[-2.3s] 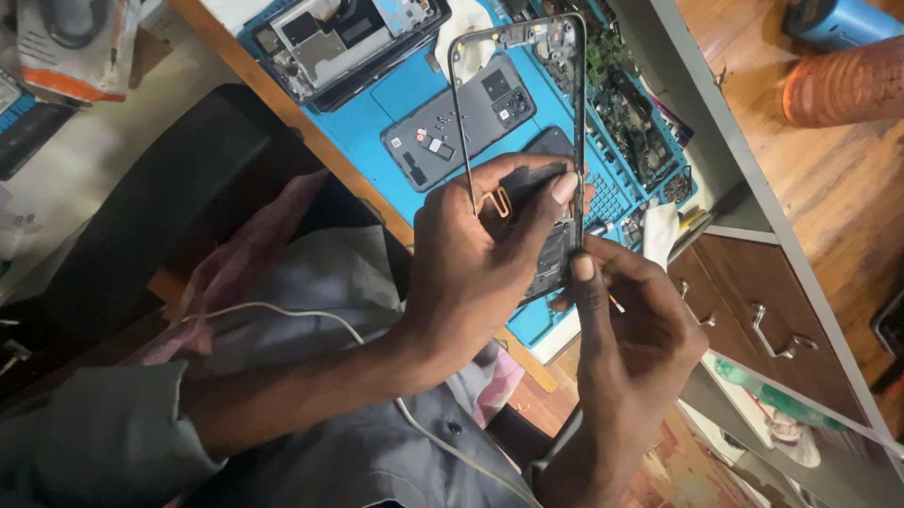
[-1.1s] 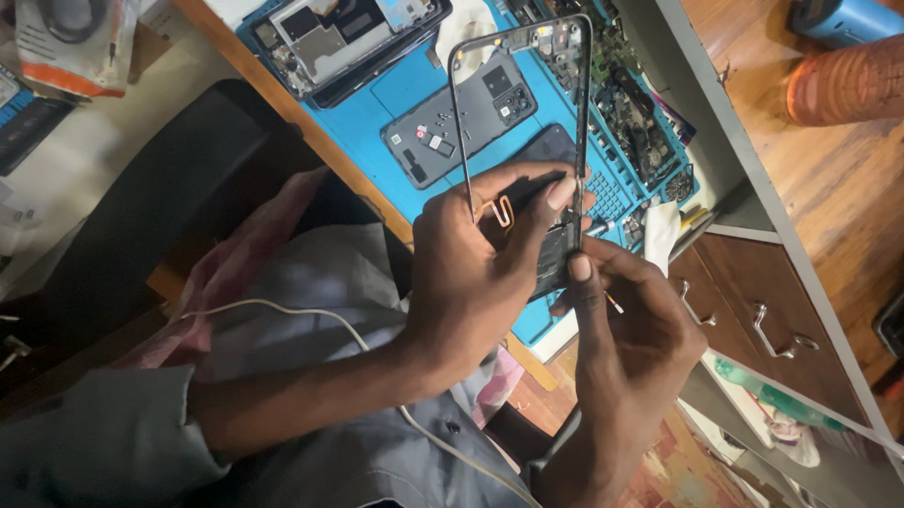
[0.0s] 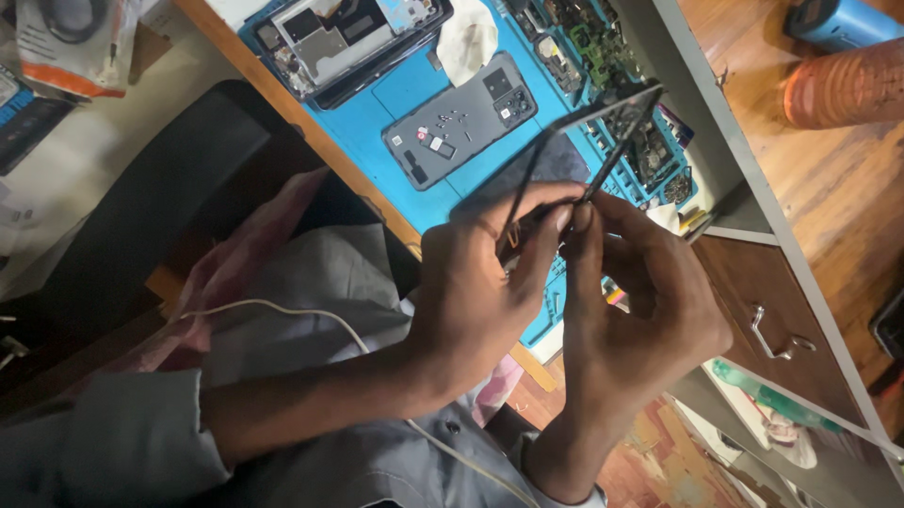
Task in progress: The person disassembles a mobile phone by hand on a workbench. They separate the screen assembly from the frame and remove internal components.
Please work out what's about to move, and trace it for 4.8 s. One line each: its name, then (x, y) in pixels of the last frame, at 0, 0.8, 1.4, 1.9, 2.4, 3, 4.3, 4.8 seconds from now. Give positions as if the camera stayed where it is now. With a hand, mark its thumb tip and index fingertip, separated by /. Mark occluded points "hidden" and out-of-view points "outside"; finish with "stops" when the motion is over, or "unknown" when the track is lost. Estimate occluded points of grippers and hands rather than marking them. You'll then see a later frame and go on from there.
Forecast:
black phone mid-frame: (568, 183) (586, 191) (592, 195) (575, 186) (586, 198) (603, 156) (583, 323) (547, 257)
left hand: (565, 213)/(573, 187) (550, 251)/(572, 170) (550, 261)/(572, 178) (560, 249)/(574, 179) (567, 256)/(588, 192) (596, 242)/(622, 148) (559, 284)/(564, 246) (543, 245)/(546, 197)
right hand: (592, 206)/(608, 195) (581, 213)/(603, 198) (587, 218)/(605, 201) (609, 231)/(620, 210) (607, 226)/(611, 209) (593, 286)/(579, 266) (617, 260)/(646, 230) (573, 259)/(628, 221)

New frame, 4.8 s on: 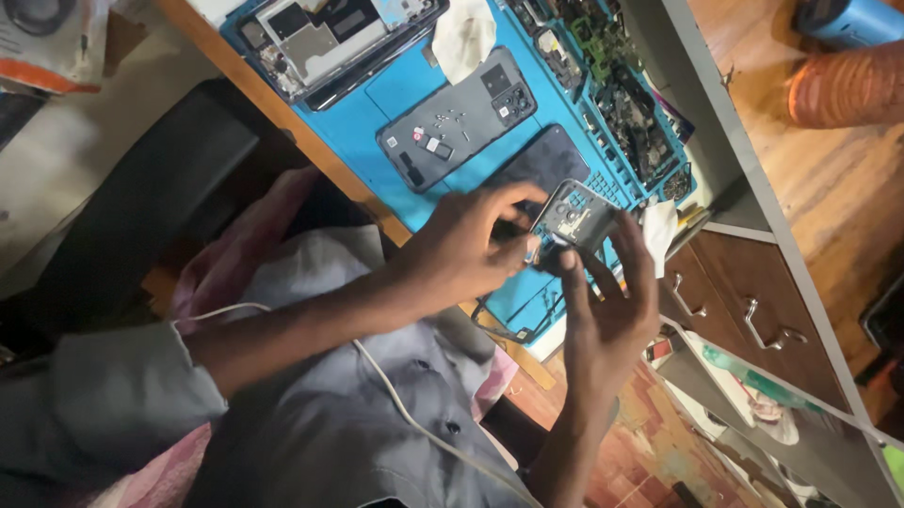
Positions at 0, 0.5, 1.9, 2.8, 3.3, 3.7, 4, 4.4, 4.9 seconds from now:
black phone mid-frame: (544, 258) (530, 231) (510, 218) (424, 120) (456, 153) (458, 163) (440, 154) (423, 152) (440, 175)
phone screen assembly with battery: (525, 172) (525, 172) hidden (591, 237) (530, 173) (528, 172) (523, 189) stops
left hand: (540, 247)/(542, 198) (539, 284)/(510, 164) (454, 140)/(563, 181) (402, 47)/(465, 60) (449, 95)/(492, 82) (455, 114)/(493, 97) (434, 101)/(474, 87) (406, 99)/(447, 85) (403, 86)/(473, 81)
right hand: (570, 260)/(625, 222) (607, 254)/(619, 205) (564, 233)/(626, 188) (603, 238)/(625, 193) (500, 207)/(586, 149) (461, 223)/(552, 154) (545, 254)/(578, 235) (528, 264)/(534, 262) (544, 256)/(539, 257)

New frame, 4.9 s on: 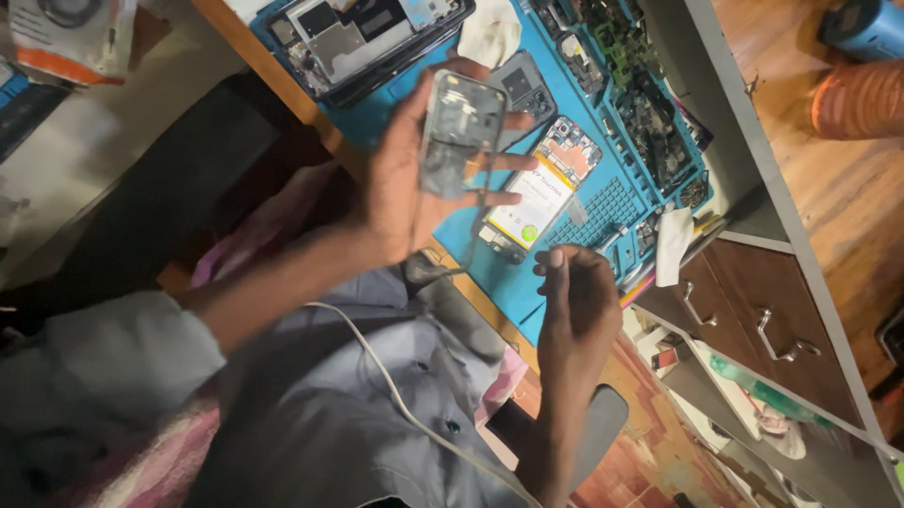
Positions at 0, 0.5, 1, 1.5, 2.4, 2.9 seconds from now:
black phone mid-frame: (455, 172) (537, 242) (536, 244) (542, 240) (534, 244) (553, 239)
left hand: (421, 82)/(491, 79) (514, 150)/(570, 157) (511, 147)/(574, 155) (545, 158)/(604, 164) (554, 182)/(578, 157) (578, 184)/(597, 159)
right hand: (556, 255)/(550, 256) (525, 254)/(533, 229) (512, 265)/(524, 241) (530, 261)/(540, 243) (529, 276)/(543, 247) (537, 272)/(559, 245)

